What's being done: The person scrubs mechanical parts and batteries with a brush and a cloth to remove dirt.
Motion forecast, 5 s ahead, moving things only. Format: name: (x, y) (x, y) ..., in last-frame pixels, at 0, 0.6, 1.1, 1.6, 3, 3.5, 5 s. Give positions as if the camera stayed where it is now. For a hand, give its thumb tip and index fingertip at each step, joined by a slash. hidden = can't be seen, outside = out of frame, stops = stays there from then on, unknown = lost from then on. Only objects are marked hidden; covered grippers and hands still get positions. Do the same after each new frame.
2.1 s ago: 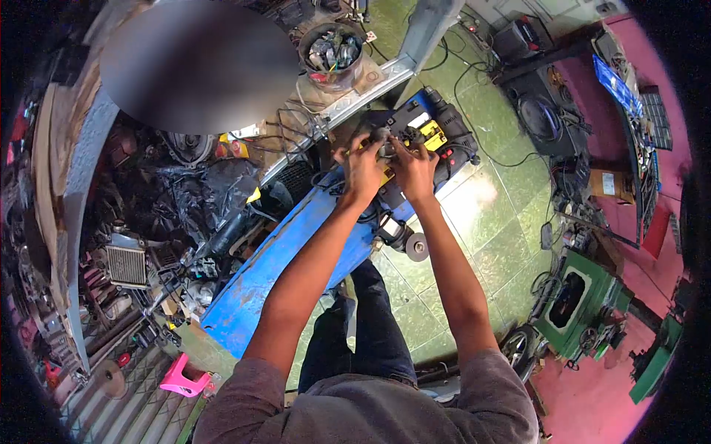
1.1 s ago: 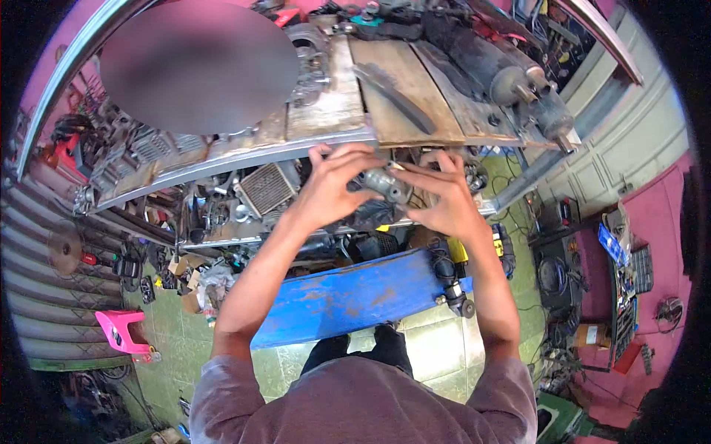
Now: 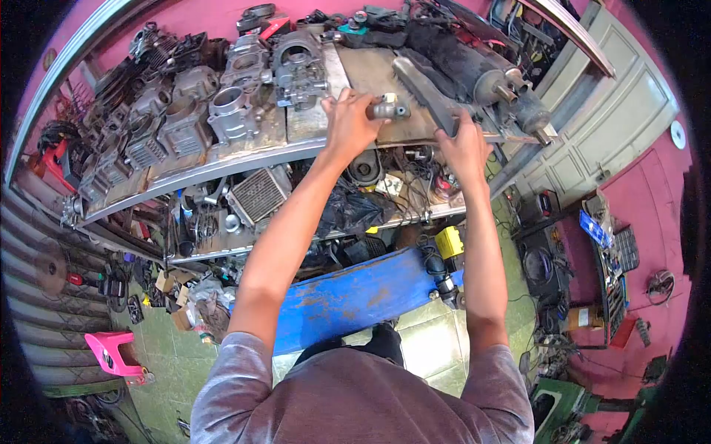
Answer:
metal elbow pipe fitting: (387, 109) (397, 110) (394, 111) (402, 110) (406, 112) (407, 112) (415, 114)
wire brush with dark handle: (425, 94) (422, 118) (416, 141) (430, 119) (443, 128) (446, 131) (441, 139)
left hand: (387, 122)/(379, 103) (398, 124)/(392, 110) (395, 121)/(387, 109) (402, 125)/(392, 113) (406, 126)/(393, 110) (408, 124)/(396, 109) (412, 124)/(416, 106)
right hand: (439, 132)/(452, 112) (417, 160)/(430, 134) (412, 184)/(425, 157) (420, 159)/(436, 134) (437, 159)/(449, 143) (443, 164)/(455, 146) (417, 179)/(439, 154)

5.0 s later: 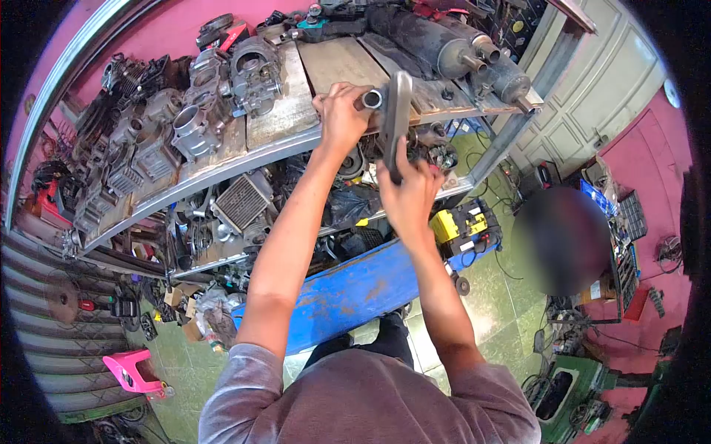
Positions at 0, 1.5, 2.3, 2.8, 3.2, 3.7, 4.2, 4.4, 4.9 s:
metal elbow pipe fitting: (372, 100) (370, 101) (378, 100) (368, 91) (363, 97) (363, 101) (358, 100) (361, 102) (368, 101)
wire brush with dark handle: (397, 122) (393, 123) (419, 134) (400, 120) (389, 117) (384, 104) (380, 115) (382, 118) (395, 105)
left hand: (371, 110)/(372, 91) (373, 115)/(370, 95) (385, 111)/(377, 91) (371, 100)/(361, 90) (366, 106)/(362, 91) (371, 118)/(364, 97) (364, 112)/(360, 92) (367, 115)/(361, 94) (373, 116)/(365, 93)
right hand: (378, 168)/(400, 138) (378, 168)/(396, 139) (405, 181)/(424, 152) (392, 163)/(410, 135) (382, 162)/(396, 132) (374, 152)/(389, 122) (374, 159)/(390, 126) (371, 164)/(386, 131) (381, 147)/(399, 119)

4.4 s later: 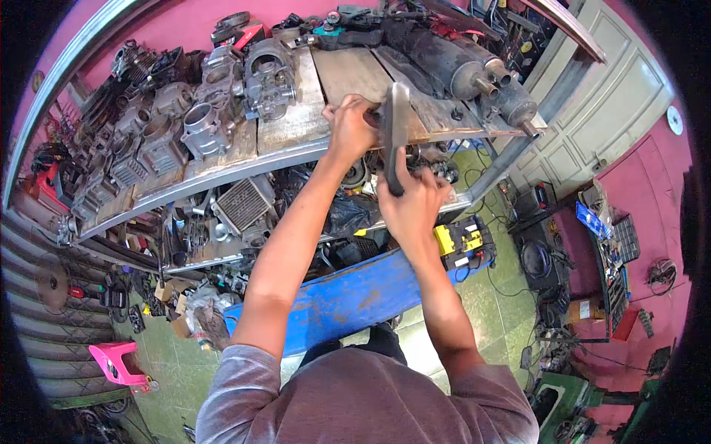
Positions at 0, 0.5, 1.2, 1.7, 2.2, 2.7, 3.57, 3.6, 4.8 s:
metal elbow pipe fitting: (374, 117) (381, 115) (382, 114) (360, 103) (286, 119) (273, 121) (267, 128) (267, 128) (254, 131)
wire brush with dark handle: (396, 134) (408, 123) (413, 142) (400, 86) (359, 82) (353, 105) (353, 105) (353, 105) (344, 104)
left hand: (379, 130)/(376, 108) (385, 131)/(379, 107) (384, 130)/(378, 110) (356, 124)/(348, 105) (282, 137)/(273, 119) (262, 142)/(257, 122) (248, 152)/(249, 142) (248, 151)/(248, 143) (363, 147)/(361, 126)
right hand: (382, 179)/(400, 149) (393, 164)/(412, 138) (396, 187)/(417, 156) (395, 123)/(424, 98) (359, 111)/(372, 83) (280, 132)/(277, 105) (270, 141)/(267, 122) (269, 142)/(267, 122) (369, 142)/(363, 120)

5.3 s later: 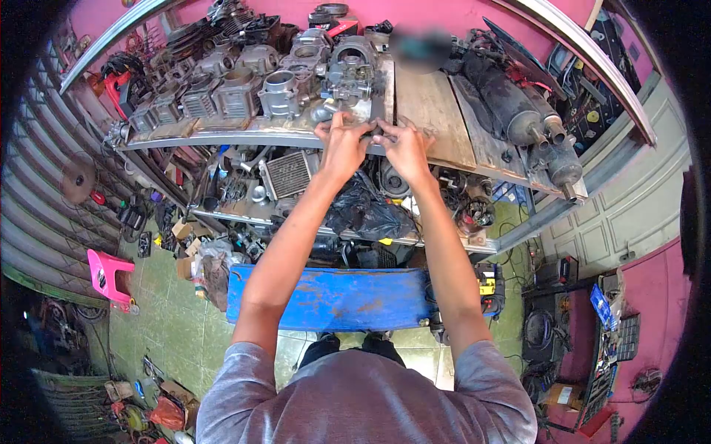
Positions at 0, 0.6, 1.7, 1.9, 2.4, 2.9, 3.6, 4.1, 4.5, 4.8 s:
left hand: (369, 140)/(374, 124) (363, 128)/(368, 120) (444, 268)/(447, 263) (446, 298)/(450, 290) (462, 305)/(466, 289) (439, 313)/(446, 303) (435, 302)/(445, 294) (453, 292)/(461, 264) (454, 287)/(462, 265) (456, 274)/(465, 253)
right hand: (376, 138)/(379, 121) (374, 129)/(374, 118) (453, 265)/(455, 263) (455, 294)/(457, 289) (465, 307)/(475, 288) (448, 328)/(457, 309) (444, 313)/(457, 297) (463, 291)/(466, 264) (466, 287)/(465, 260) (467, 272)/(468, 247)

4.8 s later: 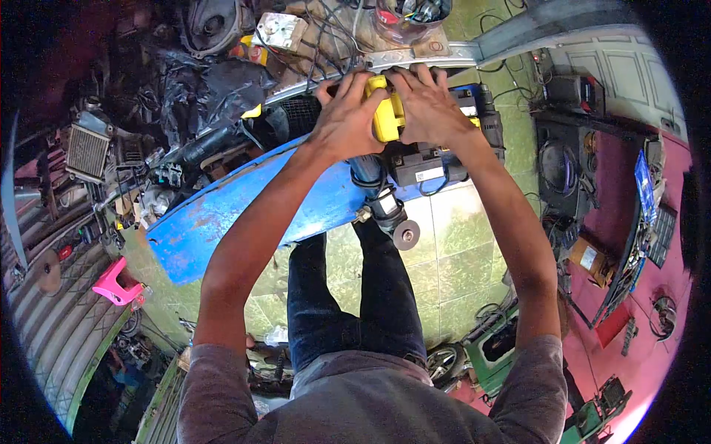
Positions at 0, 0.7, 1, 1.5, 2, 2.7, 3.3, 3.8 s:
yellow battery: (384, 111) (264, 198) (266, 195) (276, 188) (265, 185) (261, 182) (254, 192) (255, 192)
small dark cloth: (452, 121) (452, 121) (452, 121) (468, 121) (341, 152) (249, 189) (263, 181) (250, 195)
left hand: (378, 141)/(387, 95) (258, 216)/(279, 188) (263, 209)/(280, 185) (285, 202)/(263, 183) (272, 197)/(246, 172) (272, 194)/(255, 186) (265, 199)/(249, 193) (263, 198)/(246, 194)
right hand: (405, 131)/(393, 77) (278, 217)/(291, 174) (281, 211)/(302, 171) (469, 133)/(469, 119) (339, 156)/(339, 147) (256, 197)/(247, 194) (271, 190)/(260, 185) (263, 199)/(250, 197)

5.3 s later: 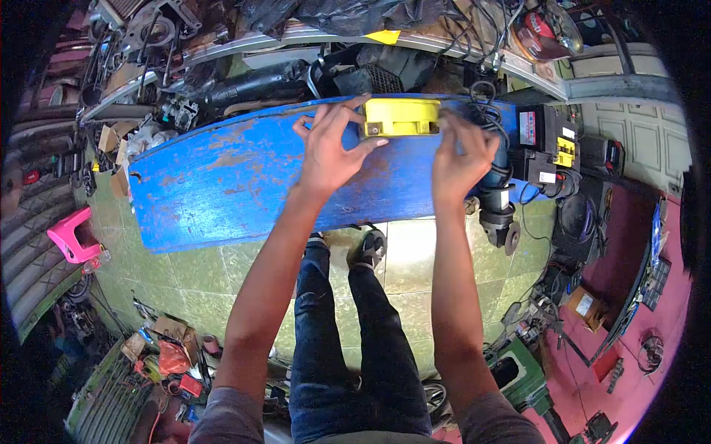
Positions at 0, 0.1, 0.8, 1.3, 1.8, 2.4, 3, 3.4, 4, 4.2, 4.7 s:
yellow battery: (402, 117) (401, 116) (396, 164) (393, 153) stops
small dark cloth: (443, 118) (446, 110) (436, 201) (403, 170) (379, 160) (373, 170) (375, 187) (369, 136) (376, 178) (401, 145) (407, 122)
left hand: (377, 139)/(363, 125) (378, 132)/(362, 115) (379, 201)/(362, 188) (371, 196)/(369, 169) stops
right hand: (444, 127)/(443, 113) (445, 112)/(446, 103) (420, 200)/(430, 190) (405, 182)/(404, 167) (391, 173)/(383, 158) (391, 180)/(378, 171) (385, 195)/(379, 187) (372, 146)/(365, 138) (387, 184)/(380, 180) (409, 154)/(406, 147) (416, 133)/(412, 125)

